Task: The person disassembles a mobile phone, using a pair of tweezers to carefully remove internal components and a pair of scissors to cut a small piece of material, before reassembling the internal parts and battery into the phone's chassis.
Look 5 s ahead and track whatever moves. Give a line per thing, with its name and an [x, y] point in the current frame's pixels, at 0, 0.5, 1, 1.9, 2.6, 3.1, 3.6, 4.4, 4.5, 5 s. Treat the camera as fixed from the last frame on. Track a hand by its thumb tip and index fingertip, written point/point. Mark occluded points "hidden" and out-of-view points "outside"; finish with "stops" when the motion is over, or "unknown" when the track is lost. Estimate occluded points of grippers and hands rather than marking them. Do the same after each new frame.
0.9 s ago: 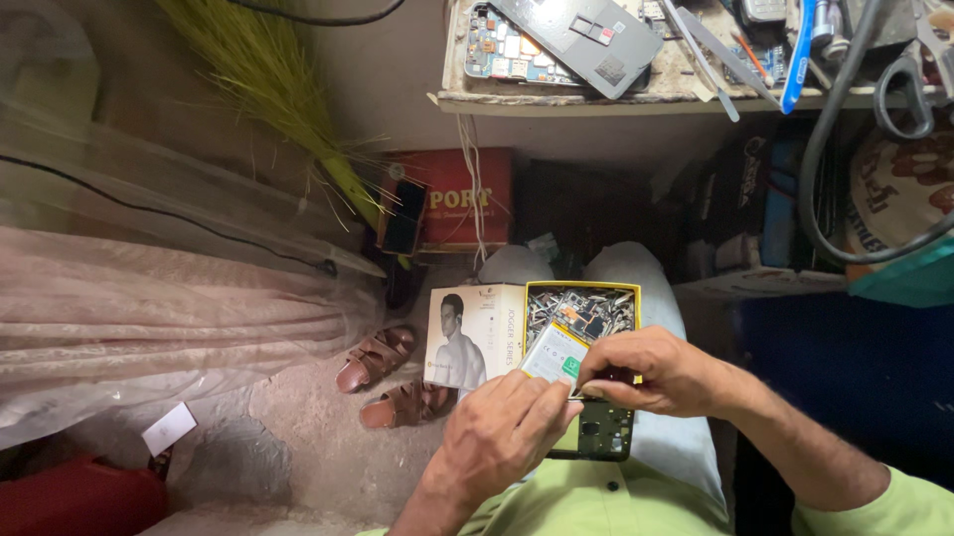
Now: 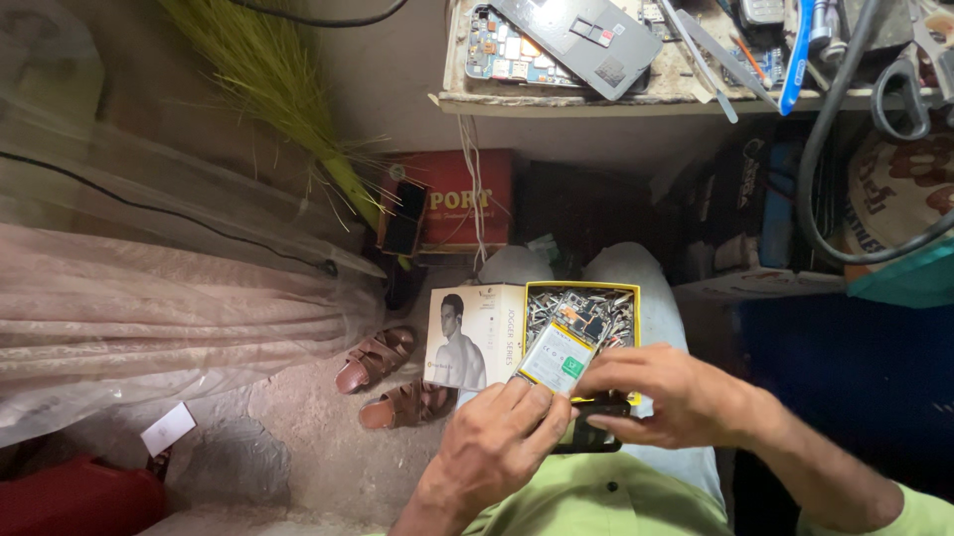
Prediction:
black phone midframe: [578, 429] [576, 426] [573, 425] [570, 441] [565, 447] [552, 385] [556, 366] [499, 349] [498, 351] [511, 356]
open phone body with yellow-edged battery: [558, 359] [558, 359] [558, 359] [558, 359] [558, 359] hidden hidden [575, 348] [577, 355] [590, 348]
left hand: [566, 423]/[564, 399] [549, 421]/[560, 391] [548, 417]/[556, 385] [557, 407]/[552, 394] [543, 411]/[546, 395] [526, 366]/[526, 339] [544, 360]/[540, 332] [489, 347]/[491, 329] [487, 348]/[488, 331] [509, 348]/[508, 330]
right hand: [597, 423]/[580, 394] [591, 413]/[585, 393] [587, 409]/[579, 387] [577, 405]/[578, 389] [586, 380]/[569, 380] [629, 363]/[596, 345] [598, 370]/[579, 357] [587, 359]/[607, 332] [596, 363]/[605, 333] [612, 351]/[605, 327]

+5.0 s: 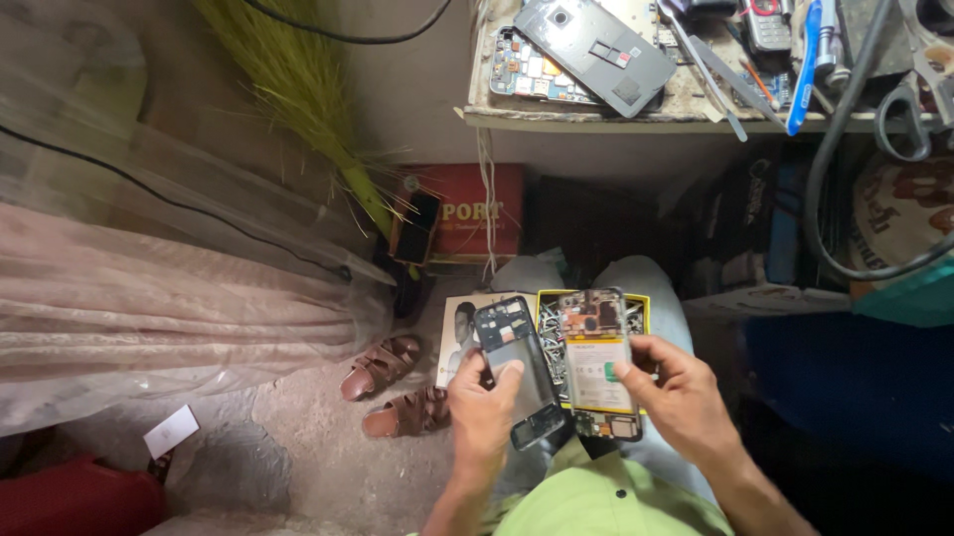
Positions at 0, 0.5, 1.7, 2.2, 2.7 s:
black phone midframe: [519, 372] [531, 364] [549, 356] [554, 357] [566, 362]
open phone body with yellow-edged battery: [599, 366] [571, 368] [573, 355] [577, 353] hidden
left hand: [517, 364]/[516, 346] [532, 364]/[530, 354] [570, 378]/[537, 333] [579, 393]/[551, 336] [537, 362]/[538, 341]
right hand: [619, 370]/[612, 345] [580, 372]/[582, 351] [576, 372]/[570, 343] [590, 366]/[567, 344] [584, 374]/[567, 343]

